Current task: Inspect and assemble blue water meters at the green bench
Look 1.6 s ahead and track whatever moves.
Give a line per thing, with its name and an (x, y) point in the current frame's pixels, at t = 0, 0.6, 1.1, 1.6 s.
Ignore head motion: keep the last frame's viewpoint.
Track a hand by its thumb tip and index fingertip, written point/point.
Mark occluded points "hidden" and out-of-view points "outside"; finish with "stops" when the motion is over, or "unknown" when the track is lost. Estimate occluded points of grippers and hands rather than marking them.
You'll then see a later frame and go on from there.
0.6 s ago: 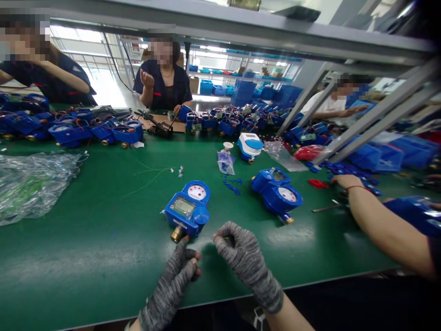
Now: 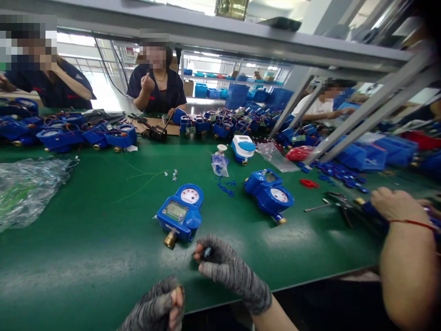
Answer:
left hand: (175, 293)/(179, 306) (197, 259)/(193, 255) (193, 259)/(191, 254) (200, 261)/(196, 258)
right hand: (200, 268)/(198, 253) (210, 264)/(209, 252) (208, 267)/(209, 253) (204, 267)/(207, 255)

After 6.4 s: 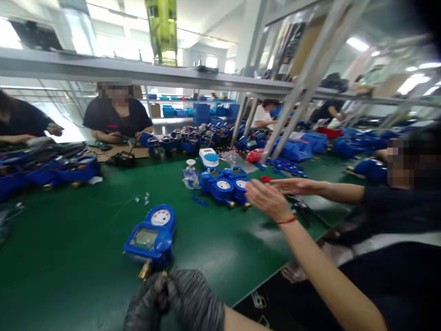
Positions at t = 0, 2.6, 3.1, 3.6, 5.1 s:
blue water meter with brass fittings: (218, 187) (215, 183) (215, 187) (196, 241) (142, 263)
right hand: (178, 238)/(175, 239) (259, 171)/(258, 166) (246, 186)/(249, 181) (203, 261)/(209, 228) (192, 225)/(191, 226)

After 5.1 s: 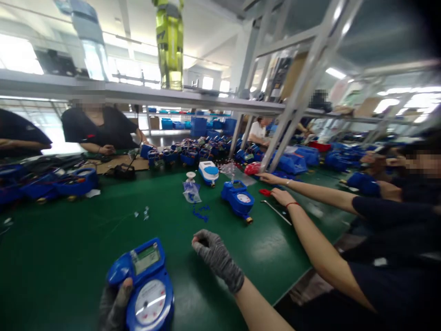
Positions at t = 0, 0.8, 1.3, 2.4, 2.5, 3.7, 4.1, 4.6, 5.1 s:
left hand: (133, 276)/(126, 265) (130, 276)/(124, 260) (131, 275)/(123, 262) (128, 277)/(123, 261) (123, 278)/(122, 261) (126, 276)/(122, 261) (138, 272)/(136, 249) (159, 308)/(123, 274) (156, 306)/(125, 277)
right hand: (196, 243)/(194, 243) (164, 272)/(164, 272) (165, 291)/(166, 280) (196, 215)/(198, 215) (180, 236)/(181, 236) (127, 321)/(127, 305) (214, 219)/(212, 217) (212, 224)/(211, 224) (213, 230)/(212, 231)

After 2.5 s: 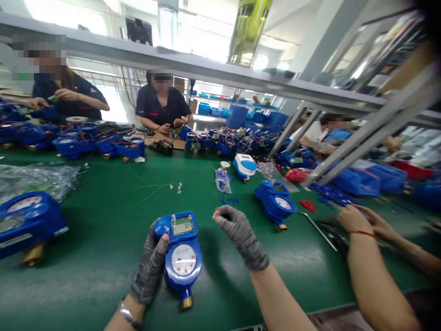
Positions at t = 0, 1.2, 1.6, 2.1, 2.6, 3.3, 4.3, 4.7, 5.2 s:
blue water meter with brass fittings: (180, 248) (175, 244) (179, 243) (176, 244) (176, 242) hidden (169, 241) (157, 253) (163, 259)
left hand: (165, 235)/(162, 221) (167, 234)/(161, 221) (179, 234)/(175, 215) (190, 269)/(163, 231) (187, 266)/(164, 234) unknown
right hand: (213, 218)/(214, 218) (168, 267)/(168, 256) (243, 214)/(241, 211) (239, 217)/(238, 217) (239, 223)/(238, 224) (202, 226)/(201, 227) (198, 227)/(196, 222) (224, 241)/(222, 230) (237, 215)/(235, 215)

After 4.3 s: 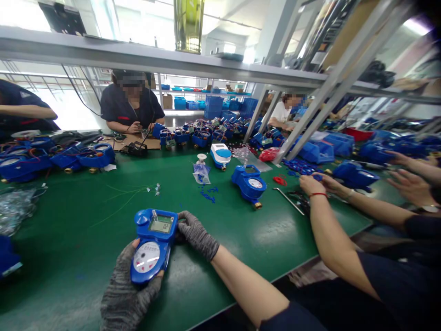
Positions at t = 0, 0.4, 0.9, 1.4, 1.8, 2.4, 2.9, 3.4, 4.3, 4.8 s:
blue water meter with brass fittings: (153, 245) (142, 259) (149, 264) (149, 266) (149, 264) (149, 265) (149, 264) (150, 263) (64, 234) (89, 219)
blue water meter with brass fittings: (249, 183) (249, 183) (249, 183) (249, 183) (249, 183) (249, 183) (249, 183) (249, 183) (249, 183) (239, 203)
left hand: (159, 268)/(136, 244) (122, 249)/(119, 238) (131, 241)/(134, 226) (131, 241)/(134, 226) (131, 241)/(134, 227) (131, 241)/(135, 229) (131, 243)/(135, 231) (130, 242)/(135, 230) (93, 238)/(82, 227) unknown
right hand: (176, 225)/(176, 220) (203, 232)/(201, 222) (217, 204)/(216, 204) (218, 205)/(216, 205) (216, 204)/(215, 206) (183, 259)/(180, 258) (183, 258)/(181, 254) (174, 260)/(172, 250) (196, 231)/(194, 220) unknown

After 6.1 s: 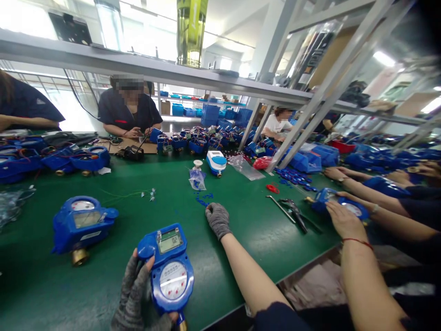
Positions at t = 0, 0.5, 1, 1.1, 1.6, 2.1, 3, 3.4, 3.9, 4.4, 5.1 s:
blue water meter with brass fittings: (167, 268) (166, 268) (167, 267) (167, 266) (164, 266) (163, 273) (160, 274) (161, 271) (159, 262) (159, 264) (161, 270)
left hand: (171, 297)/(152, 261) (174, 304)/(151, 263) (176, 302)/(154, 261) (175, 301)/(153, 261) (171, 302)/(150, 264) (167, 305)/(146, 267) (163, 302)/(143, 267) (166, 302)/(146, 266) (174, 304)/(148, 264) (170, 300)/(147, 265) (169, 295)/(147, 261)
right hand: (209, 209)/(208, 210) (190, 248)/(190, 252) (191, 253)/(189, 253) (189, 259)/(187, 257) (187, 277)/(184, 263) (213, 206)/(212, 205) (215, 217)/(213, 216) (214, 215)/(213, 216) (153, 276)/(151, 276) (142, 294)/(146, 284) (177, 246)/(172, 237)

